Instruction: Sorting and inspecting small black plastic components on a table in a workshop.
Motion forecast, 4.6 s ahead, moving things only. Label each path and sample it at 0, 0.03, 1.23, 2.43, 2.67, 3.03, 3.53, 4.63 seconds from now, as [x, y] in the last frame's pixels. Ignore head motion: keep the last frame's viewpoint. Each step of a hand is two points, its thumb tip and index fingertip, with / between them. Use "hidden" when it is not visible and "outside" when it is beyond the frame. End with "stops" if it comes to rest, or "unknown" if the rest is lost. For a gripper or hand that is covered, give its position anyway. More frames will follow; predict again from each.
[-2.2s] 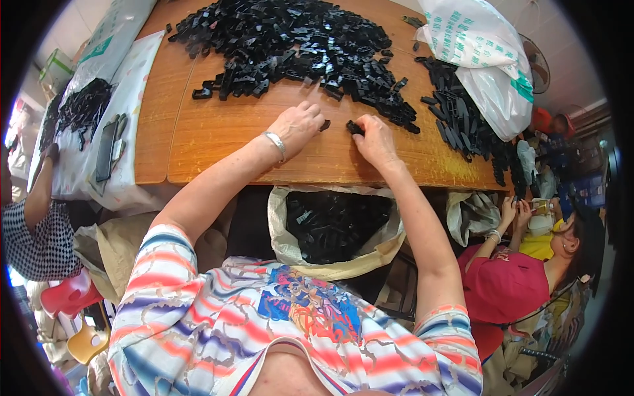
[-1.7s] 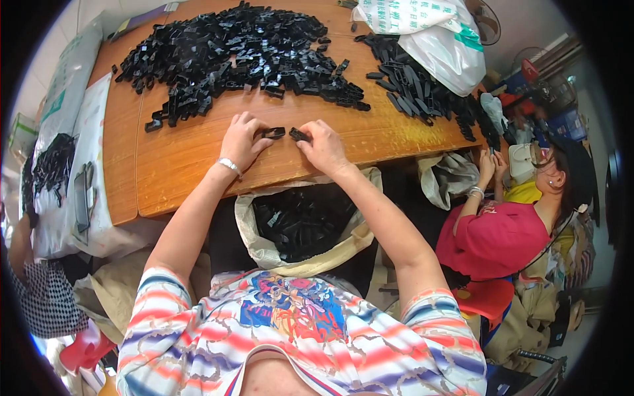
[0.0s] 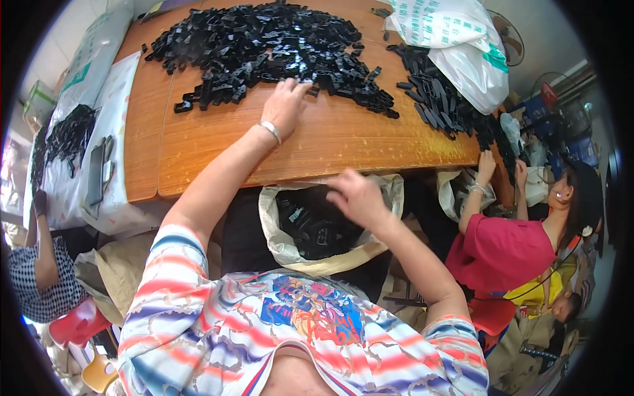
black plastic frame piece: [311, 91] [311, 90] [328, 140] [322, 140] [322, 139] [320, 141] hidden hidden
black plastic clip piece: hidden hidden [354, 138] [334, 142] [333, 139] [326, 143] hidden hidden
black plastic clip piece: hidden hidden [391, 127] [391, 127] [391, 127] [391, 127] [391, 127] [342, 146]
left hand: [306, 105]/[311, 91] [304, 99]/[311, 85] [319, 138]/[332, 129] [320, 149]/[316, 136] [319, 149]/[316, 137] [319, 146]/[315, 136] [313, 163]/[311, 157] [308, 131]/[302, 122]
right hand: [334, 192]/[333, 181] [340, 179]/[340, 169] [352, 142]/[358, 134] [330, 146]/[330, 135] [329, 146]/[330, 136] [330, 149]/[328, 135] [335, 191]/[337, 178] [353, 146]/[347, 132]

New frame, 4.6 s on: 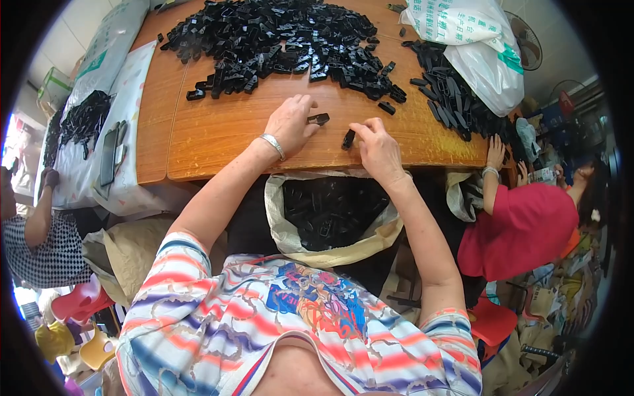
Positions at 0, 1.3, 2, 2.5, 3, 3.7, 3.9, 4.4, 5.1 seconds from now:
black plastic clip piece: [386, 108] [386, 108] [384, 113] [360, 136] [355, 143] [347, 139] stops
black plastic clip piece: [349, 139] [326, 156] hidden hidden hidden hidden hidden hidden hidden
black plastic frame piece: [318, 119] [320, 155] hidden hidden hidden hidden hidden hidden hidden
black plastic clip piece: hidden hidden hidden [298, 83] [327, 110] stops
black plastic frame piece: hidden hidden hidden hidden hidden [307, 114] [313, 119] [314, 127] [309, 120]
left hand: [317, 123]/[311, 113] [318, 125]/[313, 121] [319, 90]/[319, 82] [295, 91]/[298, 80] [258, 96]/[260, 79] [302, 116]/[306, 101] [308, 122]/[304, 113] [311, 141]/[319, 129] [301, 113]/[313, 108]
right hand: [361, 139]/[356, 125] [329, 162]/[327, 150] [384, 117]/[385, 107] [361, 137]/[360, 124] [359, 144]/[353, 133] [348, 145]/[352, 135] stops

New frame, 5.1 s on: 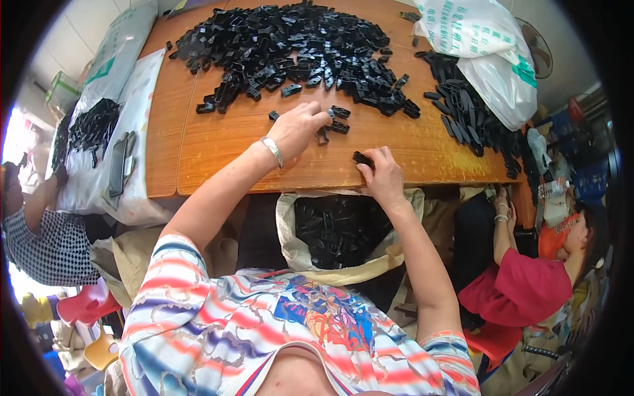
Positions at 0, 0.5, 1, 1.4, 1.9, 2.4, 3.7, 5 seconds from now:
black plastic clip piece: [363, 159] [364, 160] [365, 160] [341, 155] [333, 157] [327, 156] hidden hidden
black plastic clip piece: [339, 128] [339, 128] [339, 128] [339, 128] [339, 128] [339, 128] [359, 134] hidden
black plastic frame piece: [322, 137] [333, 146] [334, 157] [328, 156] [327, 154] [324, 154] hidden hidden
black plastic frame piece: [305, 119] [305, 119] [305, 119] [305, 119] [305, 119] [305, 119] [321, 145] hidden
left hand: [314, 129]/[326, 125] [328, 157]/[329, 140] [325, 152]/[336, 144] [323, 160]/[323, 147] [322, 158]/[321, 147] [323, 149]/[318, 148] [315, 151]/[315, 137] [279, 124]/[278, 109]
right hand: [360, 165]/[366, 154] [362, 169]/[368, 159] [364, 167]/[371, 157] [343, 163]/[346, 149] [339, 163]/[337, 147] [338, 163]/[336, 144] [358, 139]/[358, 128] [342, 209]/[343, 196]

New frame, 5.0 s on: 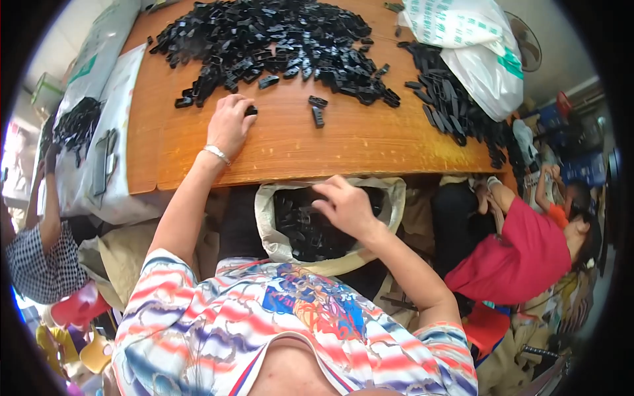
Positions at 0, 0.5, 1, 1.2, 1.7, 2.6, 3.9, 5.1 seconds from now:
black plastic clip piece: [318, 102] [316, 103] [304, 123] [295, 121] [293, 126] [304, 176] hidden hidden
black plastic clip piece: [318, 117] [318, 117] [318, 117] [318, 117] [318, 117] [318, 117] [318, 130] [296, 143]
black plastic frame piece: [251, 111] [280, 126] [290, 125] [283, 126] [280, 125] [297, 174] hidden hidden
left hand: [252, 116]/[251, 102] [281, 130]/[283, 122] [284, 127]/[283, 116] [281, 131]/[280, 117] [281, 132]/[281, 122] [297, 144]/[291, 143] [295, 143]/[294, 126] [298, 146]/[296, 136]
right hand: [317, 199]/[318, 186] [320, 109]/[320, 97] [306, 129]/[306, 117] [299, 129]/[296, 117] [297, 131]/[291, 120] [307, 183]/[307, 170] [332, 125]/[329, 119] [312, 152]/[308, 132]

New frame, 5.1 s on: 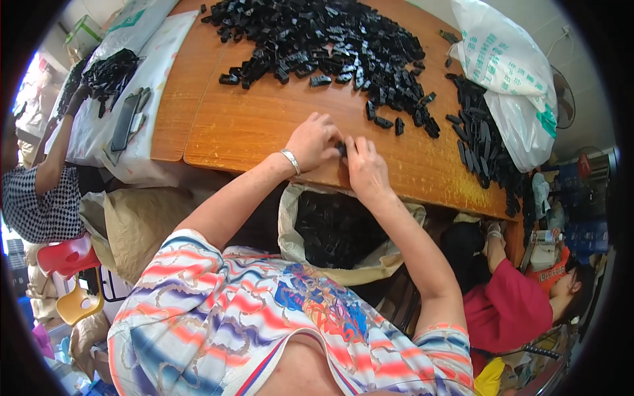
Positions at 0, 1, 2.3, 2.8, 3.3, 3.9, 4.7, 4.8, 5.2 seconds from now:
black plastic clip piece: [382, 122] [369, 140] hidden hidden hidden hidden hidden hidden hidden
black plastic clip piece: [371, 110] [371, 110] [371, 110] [364, 127] [369, 150] [351, 140] hidden hidden hidden
black plastic frame piece: hidden hidden hidden [321, 116] [340, 138] [338, 138] hidden hidden hidden
black plastic clip piece: hidden hidden hidden [362, 107] [362, 107] [362, 107] [362, 107] [362, 107] [354, 120]
left hand: [335, 151]/[336, 141] [333, 127]/[333, 117] [278, 82]/[280, 76] [312, 113]/[318, 107] [333, 142]/[335, 125] [334, 144]/[337, 133] [331, 109]/[337, 95] [330, 83]/[336, 69] [329, 78]/[329, 74]
right hand: [347, 161]/[348, 141] [365, 149]/[372, 139] [370, 140]/[371, 133] [357, 126]/[367, 125] [375, 142]/[382, 147] [351, 146]/[353, 136] [349, 197]/[353, 181] [360, 166]/[364, 153] [355, 122]/[359, 114]

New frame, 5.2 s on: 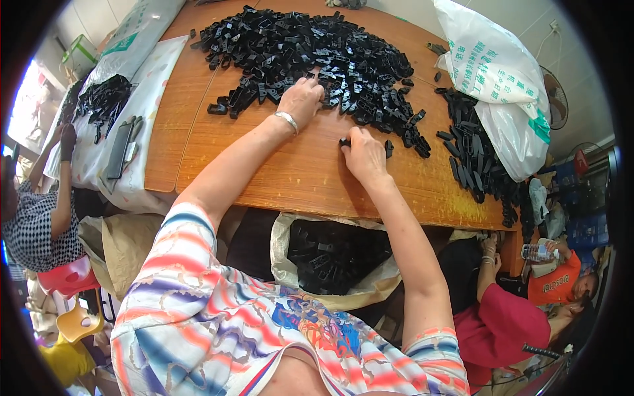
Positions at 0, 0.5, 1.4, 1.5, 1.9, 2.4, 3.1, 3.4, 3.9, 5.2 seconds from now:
black plastic clip piece: [346, 144] [352, 176] [333, 158] [337, 171] hidden hidden hidden hidden hidden hidden
black plastic frame piece: hidden [332, 153] [327, 155] [332, 168] hidden hidden hidden hidden hidden hidden
black plastic clip piece: [388, 148] [388, 148] [388, 148] [388, 148] [388, 148] [388, 148] [388, 148] [388, 148] [388, 148] [359, 176]
black plastic frame piece: hidden hidden hidden hidden hidden [300, 112] [326, 132] [327, 137] hidden hidden
black plastic clip piece: hidden hidden hidden hidden hidden [322, 111] [333, 129] [333, 140] hidden hidden
left hand: [320, 102]/[319, 97] [324, 158]/[328, 138] [324, 161]/[323, 151] [325, 164]/[325, 153] [294, 107]/[291, 98] [295, 121]/[296, 103] [327, 142]/[330, 127] [332, 149]/[336, 131] [336, 225]/[342, 209] [292, 152]/[291, 140]
right hand: [347, 146]/[351, 137] [355, 180]/[356, 170] [335, 168]/[338, 154] [337, 181]/[340, 170] [335, 216]/[338, 206] [326, 116]/[328, 108] [332, 136]/[338, 129] [328, 149]/[338, 141] [343, 244]/[356, 232] [371, 170]/[365, 161]

